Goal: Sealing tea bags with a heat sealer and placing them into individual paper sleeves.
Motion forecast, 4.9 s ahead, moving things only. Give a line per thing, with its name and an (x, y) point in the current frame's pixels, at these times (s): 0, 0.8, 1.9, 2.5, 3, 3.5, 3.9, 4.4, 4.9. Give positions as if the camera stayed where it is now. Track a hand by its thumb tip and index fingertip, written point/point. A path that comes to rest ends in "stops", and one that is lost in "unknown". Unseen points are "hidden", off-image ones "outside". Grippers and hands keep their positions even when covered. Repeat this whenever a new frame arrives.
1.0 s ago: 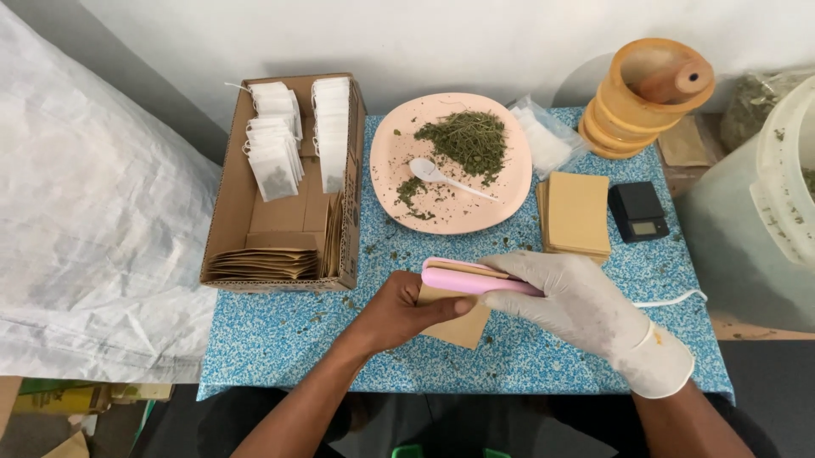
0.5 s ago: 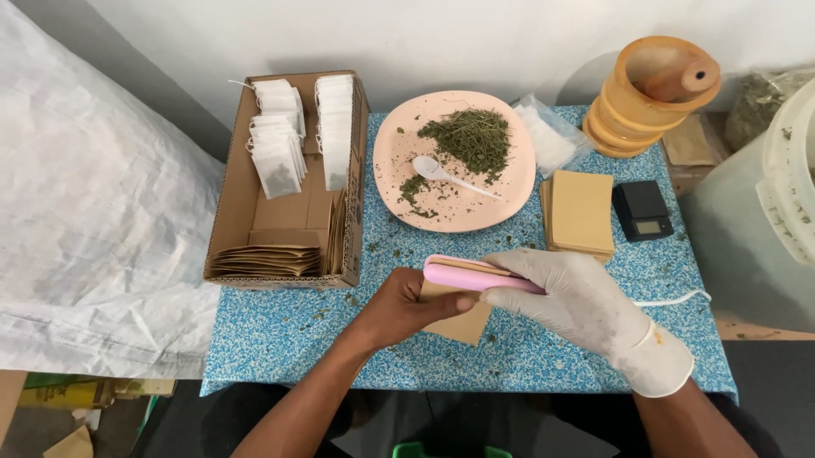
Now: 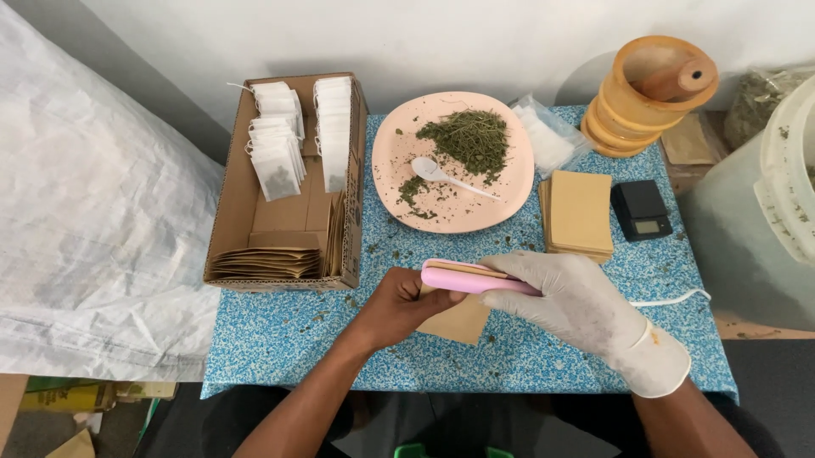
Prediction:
pink heat sealer: (480, 279) (482, 275) (478, 291) (479, 287) (485, 279) (483, 276) (483, 277) (479, 283) (471, 297)
left hand: (450, 294)/(452, 310) (456, 300)/(466, 265) (458, 301)/(470, 265) (456, 315)/(451, 225) (453, 286)/(473, 280) (447, 286)/(466, 282) (450, 295)/(464, 280) (455, 297)/(461, 256) (462, 309)/(475, 285)
right hand: (483, 299)/(477, 266) (484, 296)/(478, 263) (483, 308)/(472, 278) (485, 307)/(474, 273) (490, 302)/(483, 267) (487, 299)/(481, 267) (486, 297)/(481, 266) (483, 302)/(478, 271) (476, 311)/(465, 285)

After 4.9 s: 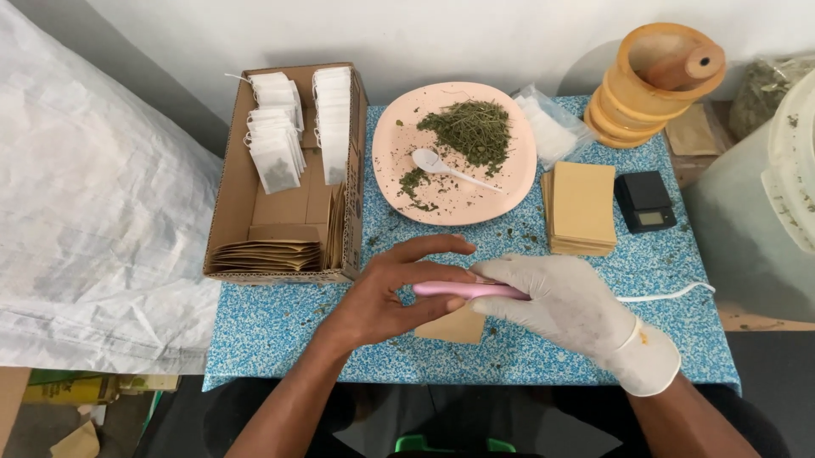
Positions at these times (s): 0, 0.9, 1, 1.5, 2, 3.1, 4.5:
pink heat sealer: (474, 290) (480, 279) (482, 277) (482, 274) (498, 256) (492, 262) (483, 267)
brown paper sleeve: (452, 318) (456, 308) (456, 306) (460, 302) (466, 286) (462, 296) (458, 300)
left hand: (464, 302)/(477, 279) (457, 294)/(466, 285) (455, 291)/(464, 282) (447, 283)/(455, 271) (472, 314)/(479, 278) (461, 300)/(469, 296) (450, 287)/(456, 298)
right hand: (478, 304)/(467, 279) (480, 297)/(471, 264) (484, 294)/(474, 263) (489, 292)/(481, 258) (508, 276)/(502, 244) (496, 285)/(491, 249) (491, 286)/(485, 252)

